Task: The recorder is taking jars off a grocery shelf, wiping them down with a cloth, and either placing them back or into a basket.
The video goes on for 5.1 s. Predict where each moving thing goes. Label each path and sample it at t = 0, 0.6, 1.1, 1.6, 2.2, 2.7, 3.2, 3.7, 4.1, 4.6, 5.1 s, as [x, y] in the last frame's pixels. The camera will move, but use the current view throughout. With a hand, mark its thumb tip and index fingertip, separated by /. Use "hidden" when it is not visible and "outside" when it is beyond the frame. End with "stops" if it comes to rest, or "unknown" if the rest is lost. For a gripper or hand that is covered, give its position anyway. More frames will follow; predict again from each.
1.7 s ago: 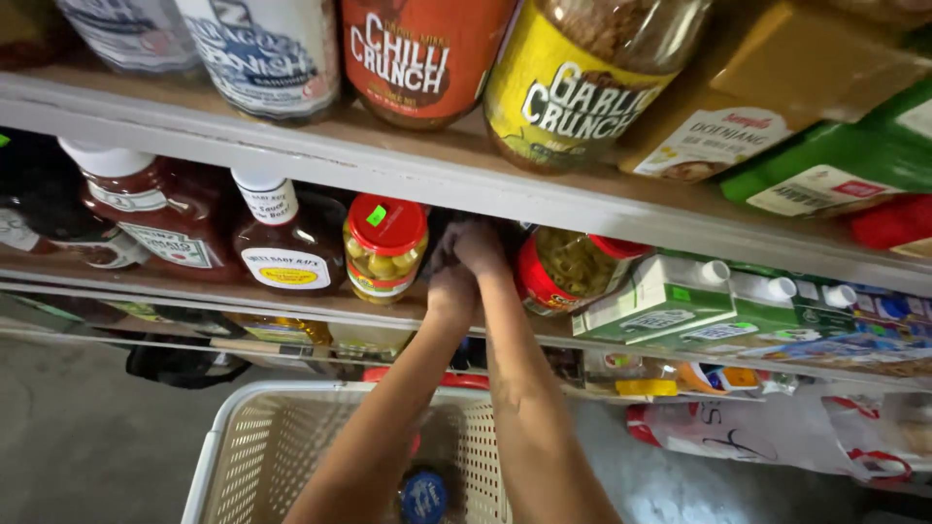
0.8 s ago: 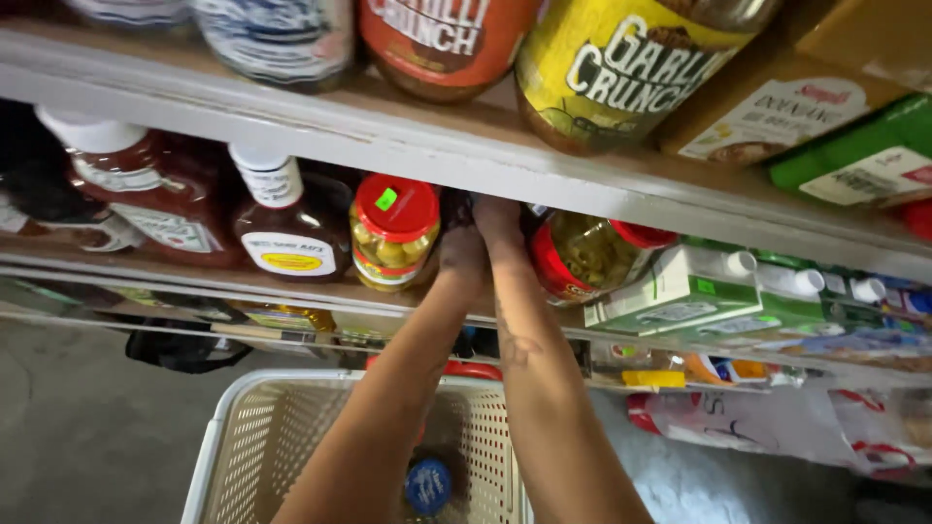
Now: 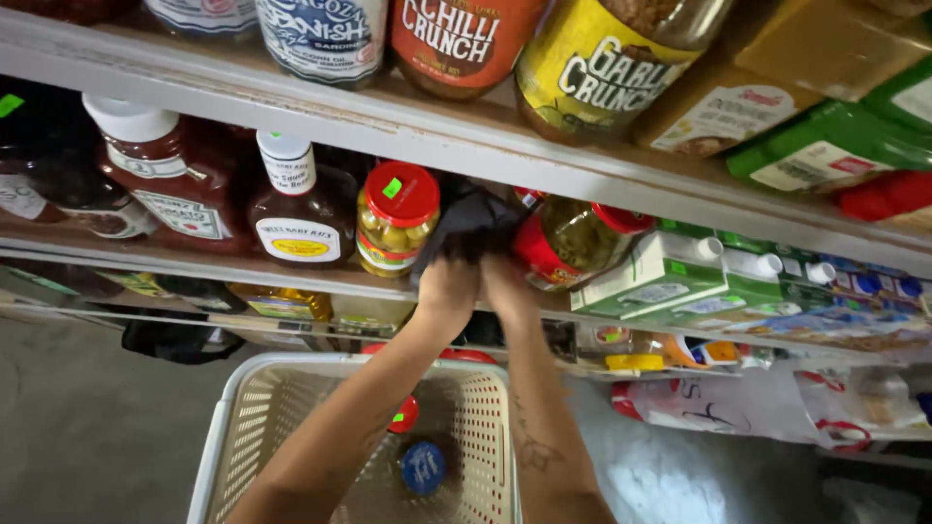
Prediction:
dark gray cloth: [472, 226] [488, 195] [511, 238] [545, 295] [439, 430] [421, 415] [434, 445] [527, 427] [471, 514] [468, 506] [472, 449]
red-lidded jar of black olives: [402, 416] [402, 416] [402, 416] [396, 410] [393, 407] [391, 413] [391, 436] [466, 505] outside [394, 510] [394, 473]
left hand: [466, 276]/[467, 267] [473, 237]/[474, 239] [485, 271]/[486, 274] [522, 309]/[526, 298] [413, 429]/[409, 415] [373, 453]/[372, 448] [396, 490]/[402, 402] outside/[442, 433] outside/[408, 436] [373, 449]/[385, 373] [407, 430]/[390, 357]
right hand: [479, 261]/[480, 256] [489, 224]/[488, 228] [516, 280]/[515, 279] [554, 307]/[557, 290] [445, 413]/[452, 398] [400, 433]/[424, 394] [418, 461]/[428, 412] [511, 446]/[524, 380] [461, 511]/[451, 451] outside [397, 494]/[447, 428]

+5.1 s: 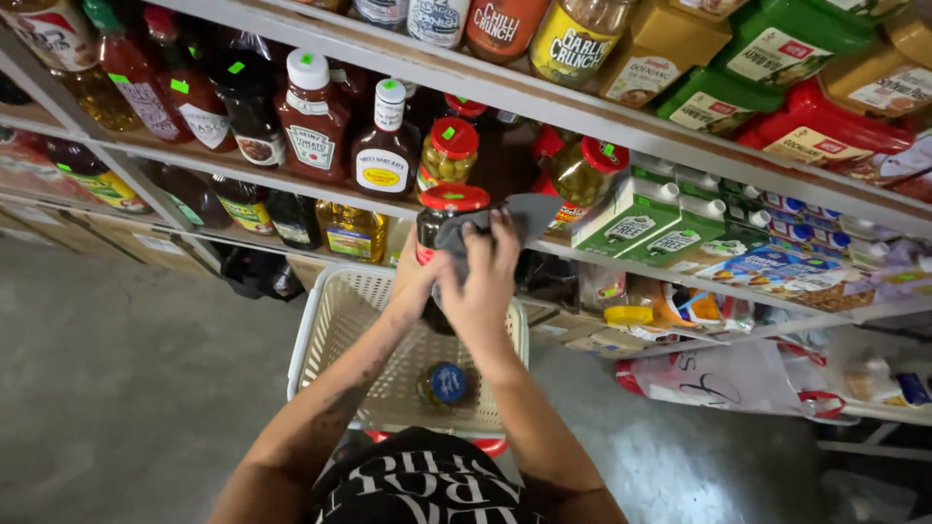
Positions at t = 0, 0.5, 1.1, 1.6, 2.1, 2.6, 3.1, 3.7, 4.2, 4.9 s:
dark gray cloth: [488, 233] [457, 281] [481, 294] [472, 306] [447, 286] [465, 316] [512, 295] [474, 327] [462, 290] [466, 331]
red-lidded jar of black olives: [447, 240] [443, 238] [454, 245] [457, 234] [451, 232] [467, 225] [458, 257] [459, 231] stops
left hand: [450, 253]/[441, 221] [454, 247]/[446, 217] [448, 251]/[442, 216] [469, 265]/[444, 210] [454, 253]/[444, 218] [458, 241]/[432, 189] [454, 263]/[446, 211] [429, 236]/[441, 193] [447, 263]/[446, 225] [424, 226]/[432, 195]
right hand: [449, 246]/[476, 226] [472, 230]/[494, 191] [507, 242]/[500, 227] [500, 269]/[512, 240] [459, 243]/[507, 207] [511, 270]/[495, 253] [509, 211]/[498, 186] [515, 263]/[489, 241] [486, 211]/[493, 185] [506, 272]/[472, 251]

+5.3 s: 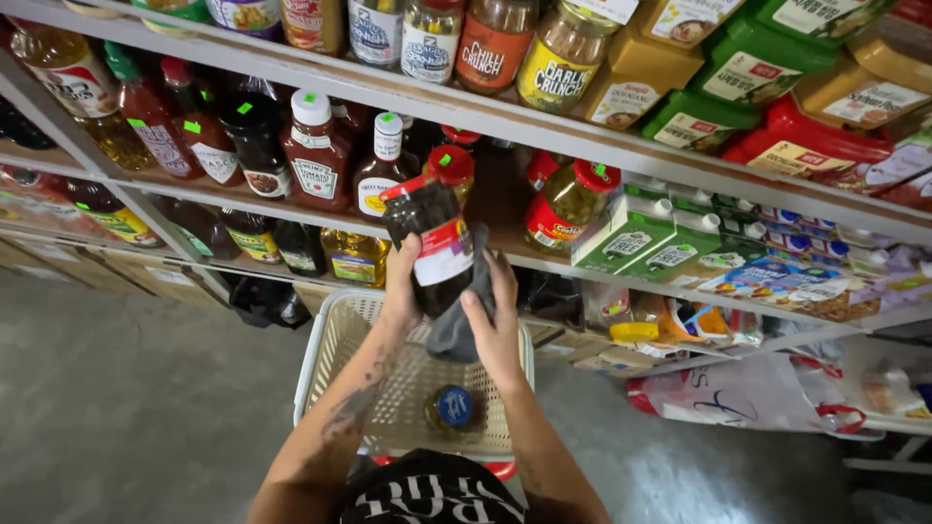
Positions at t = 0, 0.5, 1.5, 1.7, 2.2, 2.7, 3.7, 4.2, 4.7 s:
dark gray cloth: [459, 320] [472, 301] [515, 351] [486, 373] [517, 331] [508, 331] [500, 298] [495, 310] [466, 301]
red-lidded jar of black olives: [431, 245] [438, 254] [468, 273] [473, 264] [462, 251] [469, 281] [469, 294] [464, 283] [445, 269]
left hand: [412, 239]/[432, 227] [422, 251]/[433, 227] [443, 276]/[454, 241] [452, 284]/[452, 223] [450, 249]/[452, 224] [462, 284]/[459, 246] [471, 288]/[469, 260] [468, 275]/[467, 251] [452, 268]/[450, 244]
right hand: [472, 288]/[492, 250] [477, 250]/[487, 212] [515, 259]/[494, 233] [526, 290]/[486, 269] [537, 264]/[516, 257] [522, 258]/[532, 229] [505, 232]/[504, 216] [493, 243]/[501, 210] [463, 251]/[478, 209]

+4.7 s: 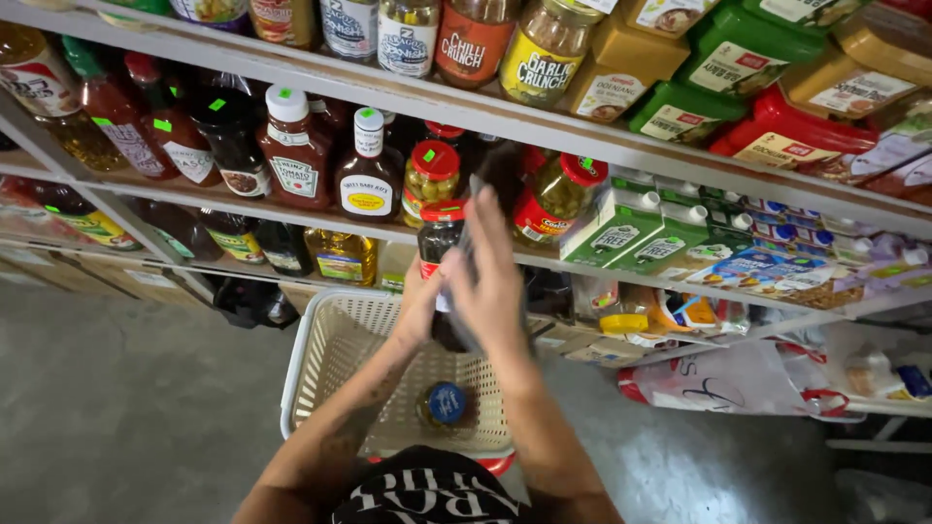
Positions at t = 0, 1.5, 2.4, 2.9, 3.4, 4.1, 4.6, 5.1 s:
dark gray cloth: [462, 298] [496, 293] [473, 240] [472, 233] [473, 240] [475, 236] [472, 329] [473, 389]
red-lidded jar of black olives: [440, 265] [508, 217] [482, 165] [470, 156] [473, 155] [478, 159] hidden hidden
left hand: [447, 265]/[446, 240] [494, 267]/[480, 196] [476, 204]/[449, 179] [473, 195]/[466, 192] [474, 182]/[458, 167] [478, 184]/[463, 172] [455, 291]/[458, 286] [435, 383]/[431, 387]
right hand: [459, 247]/[474, 205] [486, 262]/[504, 239] [473, 211]/[500, 202] [473, 204]/[493, 174] [464, 195]/[492, 166] [470, 194]/[496, 169] [476, 299]/[482, 296] [438, 404]/[449, 373]

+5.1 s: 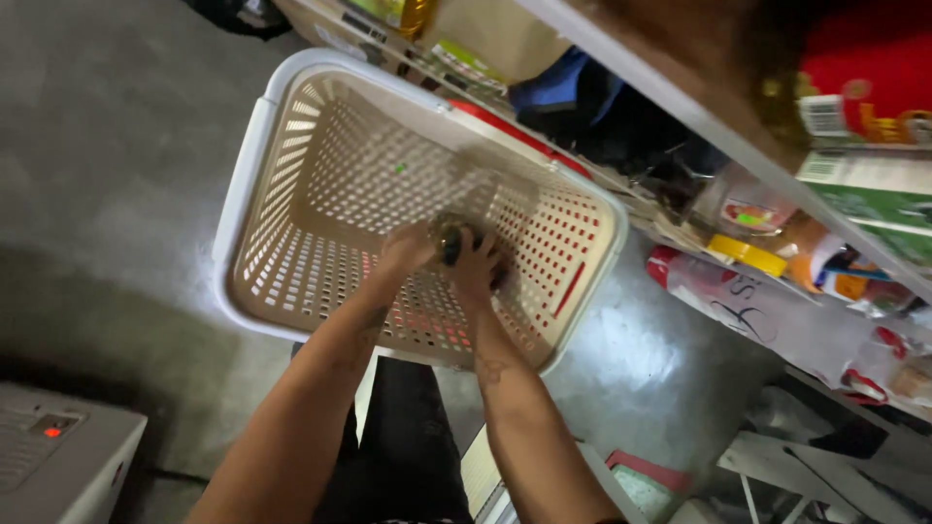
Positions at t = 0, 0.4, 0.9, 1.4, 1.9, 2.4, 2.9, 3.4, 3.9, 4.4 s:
dark gray cloth: [488, 259] [483, 252] [598, 398] outside outside outside outside outside hidden hidden
blue-lidded Vlasic pickle jar: [454, 240] [461, 249] [502, 380] outside outside outside outside outside outside outside
left hand: [439, 237]/[432, 234] [418, 239]/[416, 213] [481, 419]/[556, 295] outside/[621, 382] outside/[570, 362] outside/[555, 350] unknown
right hand: [435, 262]/[462, 226] [447, 278]/[474, 235] [560, 407]/[575, 319] outside unknown

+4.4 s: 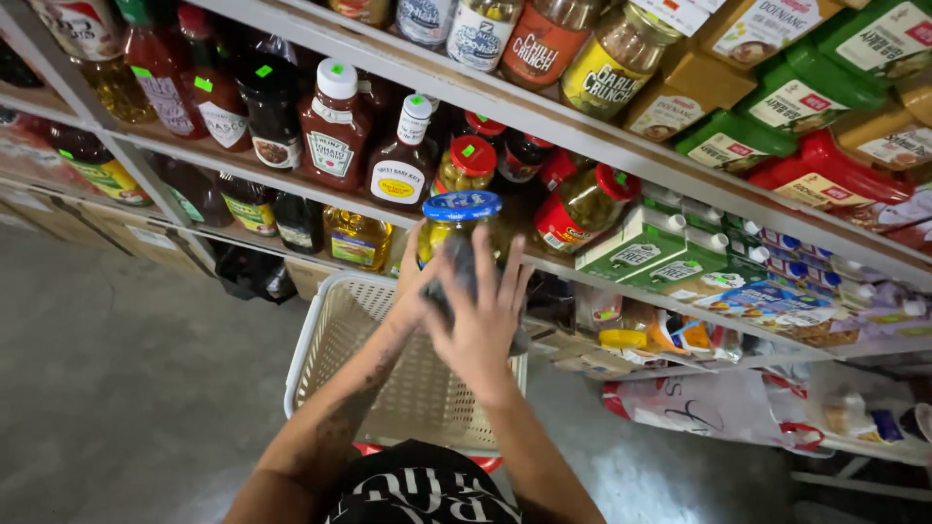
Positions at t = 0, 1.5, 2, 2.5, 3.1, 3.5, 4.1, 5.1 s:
dark gray cloth: [459, 284] [474, 256] [479, 371] [542, 301] [526, 323] [524, 307] [548, 313] [504, 368]
blue-lidded Vlasic pickle jar: [457, 250] [453, 274] [483, 272] [491, 278] [498, 254] [474, 254] [506, 265] [498, 275]
left hand: [445, 260]/[429, 217] [440, 270]/[436, 227] [458, 286]/[447, 202] [457, 289]/[449, 211] [501, 314]/[458, 214] [439, 285]/[446, 220] [507, 318]/[455, 226] [448, 260]/[490, 220]
right hand: [462, 265]/[486, 222] [474, 278]/[487, 230] [527, 279]/[494, 261] [540, 279]/[504, 257] [556, 280]/[549, 243] [539, 245]/[513, 224] [581, 302]/[563, 253] [565, 303]/[519, 264]

